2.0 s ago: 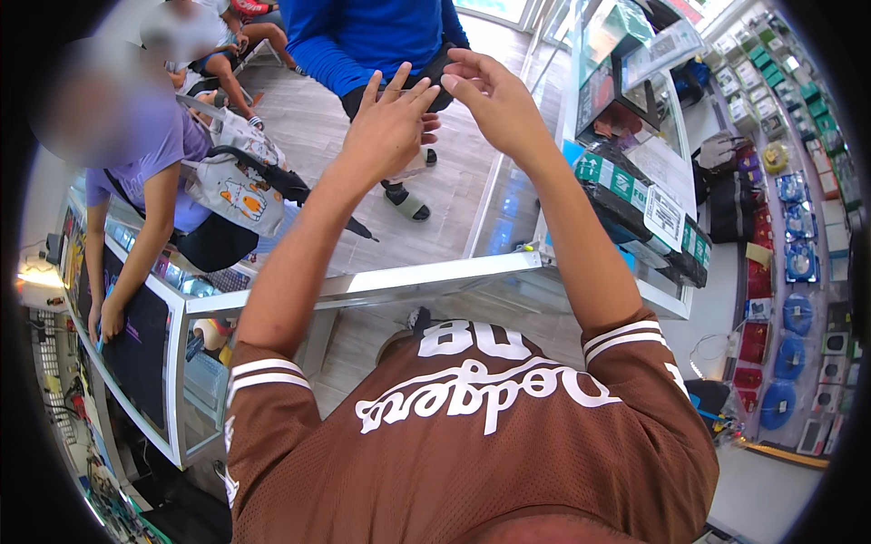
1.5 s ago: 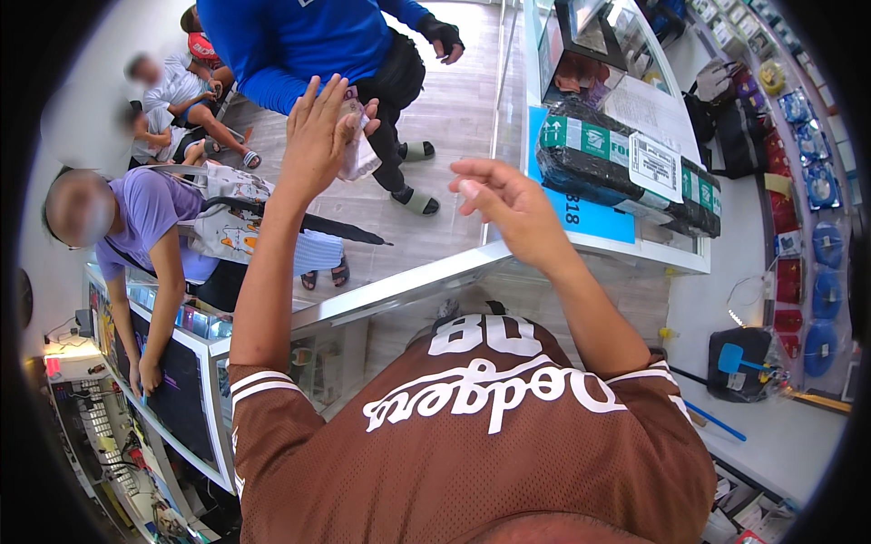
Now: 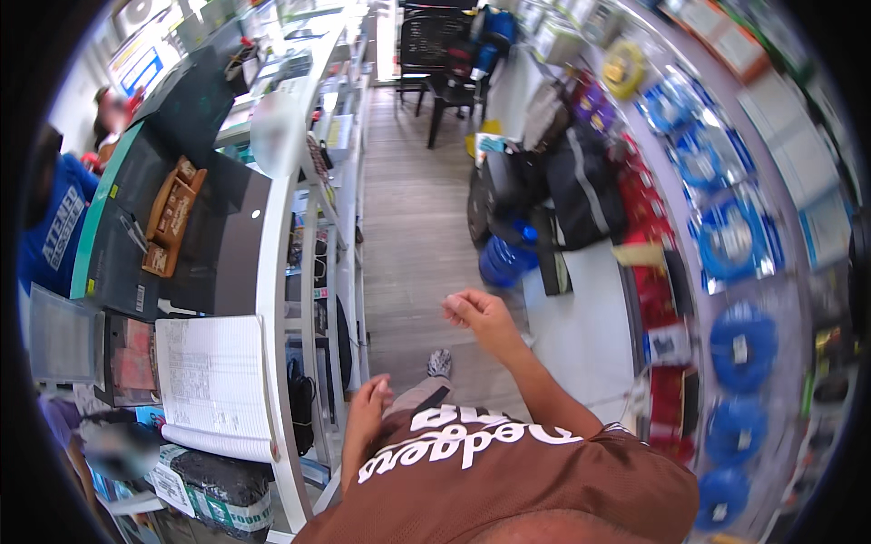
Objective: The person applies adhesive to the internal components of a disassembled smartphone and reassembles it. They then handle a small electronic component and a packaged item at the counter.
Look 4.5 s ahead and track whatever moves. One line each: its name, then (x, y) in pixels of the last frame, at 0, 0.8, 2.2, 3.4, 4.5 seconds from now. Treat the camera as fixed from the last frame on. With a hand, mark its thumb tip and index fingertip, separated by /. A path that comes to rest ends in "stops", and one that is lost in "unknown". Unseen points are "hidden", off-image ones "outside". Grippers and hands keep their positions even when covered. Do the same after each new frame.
wad of orange and green banknotes: hidden hidden hidden (448, 68) (443, 41)
left hand: (383, 381)/(387, 373) (385, 110)/(387, 113) (451, 58)/(452, 57) (445, 60)/(445, 57) (448, 36)/(450, 43)
right hand: (449, 300)/(444, 304) (448, 58)/(442, 64) (452, 56)/(455, 59) (450, 68)/(451, 72) (450, 43)/(451, 48)

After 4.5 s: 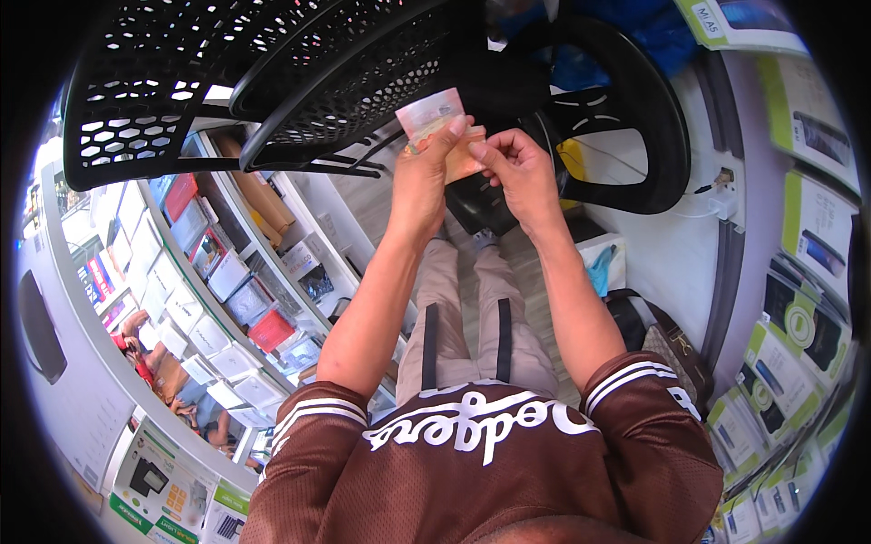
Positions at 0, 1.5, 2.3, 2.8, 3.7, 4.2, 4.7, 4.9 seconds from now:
wad of orange and green banknotes: (441, 133) (422, 158) (398, 150) (523, 133) hidden hidden hidden hidden
pink and purple banknotes: hidden (484, 212) (469, 183) (564, 251) (538, 215) (485, 174) (467, 150) (466, 151)
left hand: (454, 120)/(467, 118) (425, 144)/(449, 139) (394, 133)/(419, 125) (503, 132)/(523, 118) (486, 133)/(470, 114) (455, 107)/(443, 105) (456, 115)/(462, 112) (458, 117)/(465, 101)
right hand: (474, 144)/(482, 150) (454, 166)/(464, 163) (495, 144)/(494, 139) (582, 215)/(579, 209) (543, 172)/(535, 184) (476, 138)/(479, 129) (466, 119)/(467, 110) (471, 110)/(475, 112)

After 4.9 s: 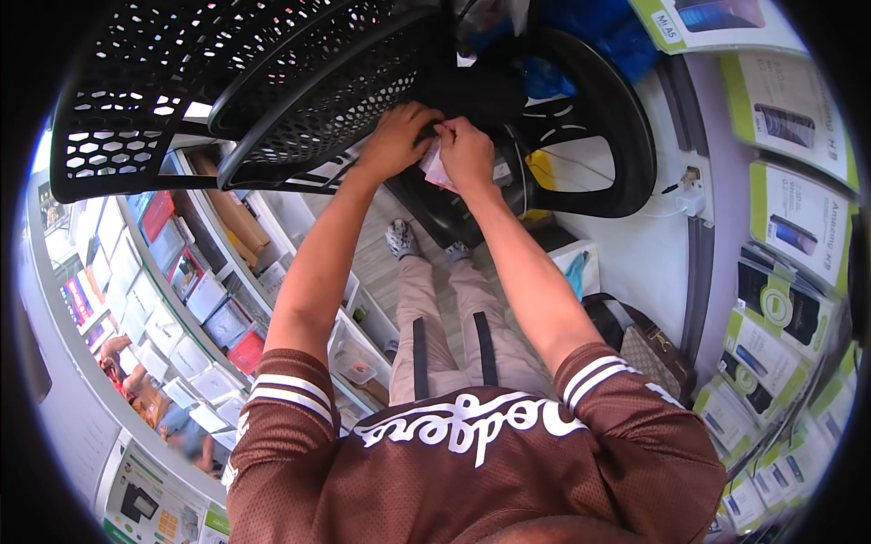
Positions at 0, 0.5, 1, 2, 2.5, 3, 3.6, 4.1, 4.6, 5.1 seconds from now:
pink and purple banknotes: (437, 166) (518, 161) (515, 200) outside outside outside outside outside outside outside
left hand: (428, 133)/(435, 116) (431, 119)/(431, 114) (421, 249)/(419, 243) outside outside outside outside outside outside outside
right hand: (440, 125)/(445, 127) (520, 123)/(524, 129) (505, 170)/(504, 180) outside outside outside outside outside outside outside

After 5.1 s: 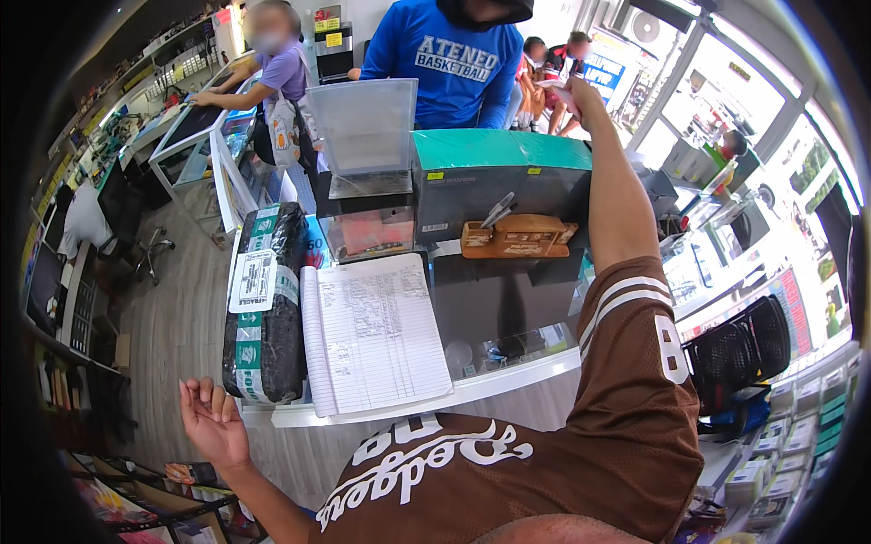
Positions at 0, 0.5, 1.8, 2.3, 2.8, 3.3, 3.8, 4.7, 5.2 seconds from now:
pink and purple banknotes: (561, 87) (556, 71) (532, 90) (531, 87) hidden hidden hidden hidden hidden
silver coins: hidden hidden (230, 437) hidden hidden hidden hidden (181, 418) (155, 434)
left hand: (179, 383)/(192, 382) (208, 406)/(208, 387) (212, 438)/(214, 418) (214, 444)/(216, 431) (212, 432)/(216, 423) (211, 444)/(216, 435) (204, 452)/(209, 442) (154, 420)/(166, 397) (137, 433)/(149, 409)
right hand: (566, 82)/(565, 96) (537, 86)/(539, 89) (533, 82)/(541, 83) (525, 73)/(528, 83) (590, 102)/(552, 95) (587, 106)/(564, 93) (570, 86)/(525, 78) (298, 392)/(281, 389) (156, 432)/(149, 426)

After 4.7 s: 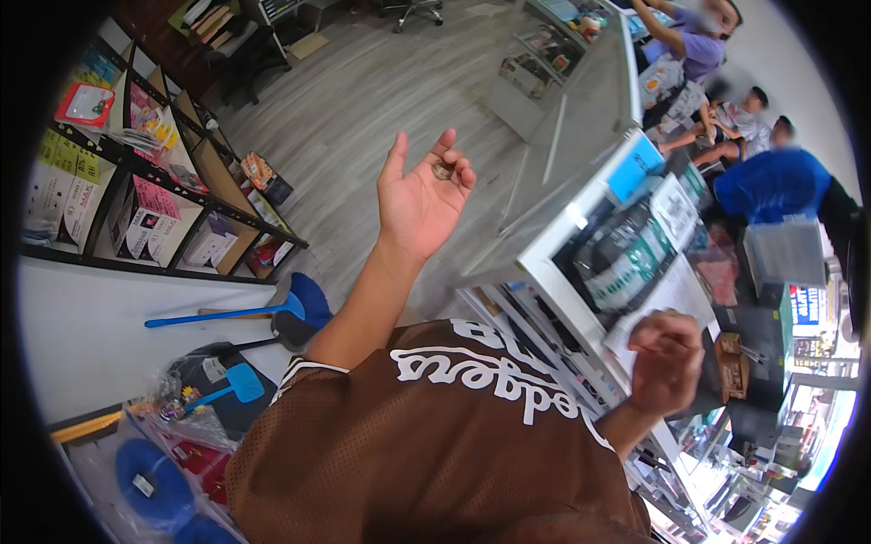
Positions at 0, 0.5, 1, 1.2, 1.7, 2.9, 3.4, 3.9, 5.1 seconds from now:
silver coins: (442, 170) (335, 132) (340, 50) (342, 33) (345, 8) outside outside hidden hidden
left hand: (401, 133)/(451, 135) (309, 111)/(353, 108) (262, 68)/(279, 74) (263, 66)/(274, 72) outside outside outside outside outside/(238, 6)
right hand: (702, 356)/(660, 318) (340, 133)/(338, 120) (357, 30)/(350, 39) outside/(340, 6) (345, 6)/(341, 8) outside outside outside outside

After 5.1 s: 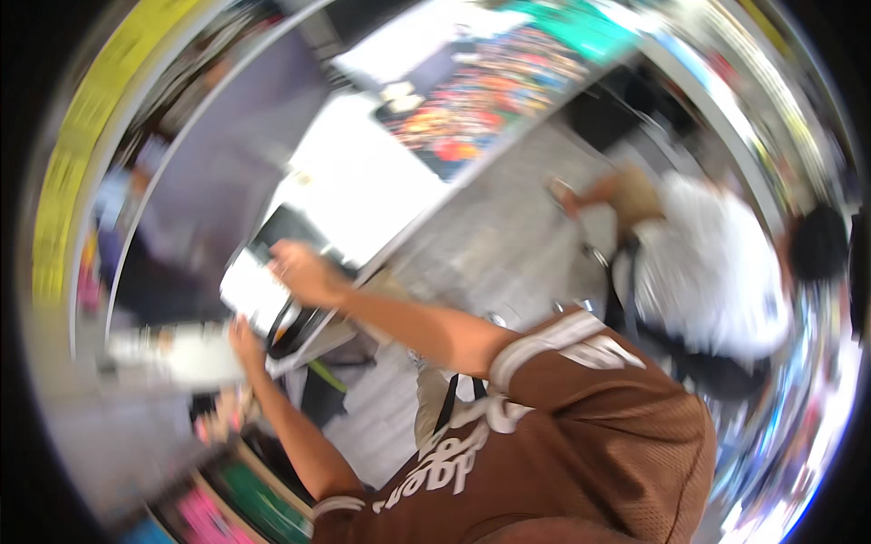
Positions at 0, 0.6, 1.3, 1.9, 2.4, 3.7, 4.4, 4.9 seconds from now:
small black parcel with white label: (261, 292) (322, 264) (429, 191) (569, 341) outside hidden hidden hidden
left hand: (244, 314)/(241, 310) (313, 286)/(302, 274) (420, 206)/(415, 207) (543, 318)/(546, 289) (602, 469)/(601, 454) outside outside outside
right hand: (273, 265)/(275, 259) (343, 267)/(371, 234) (459, 204)/(458, 197) (566, 354)/(567, 339) (429, 538)/(428, 534) (409, 494)/(414, 473) (395, 452)/(403, 452) (381, 496)/(392, 493)

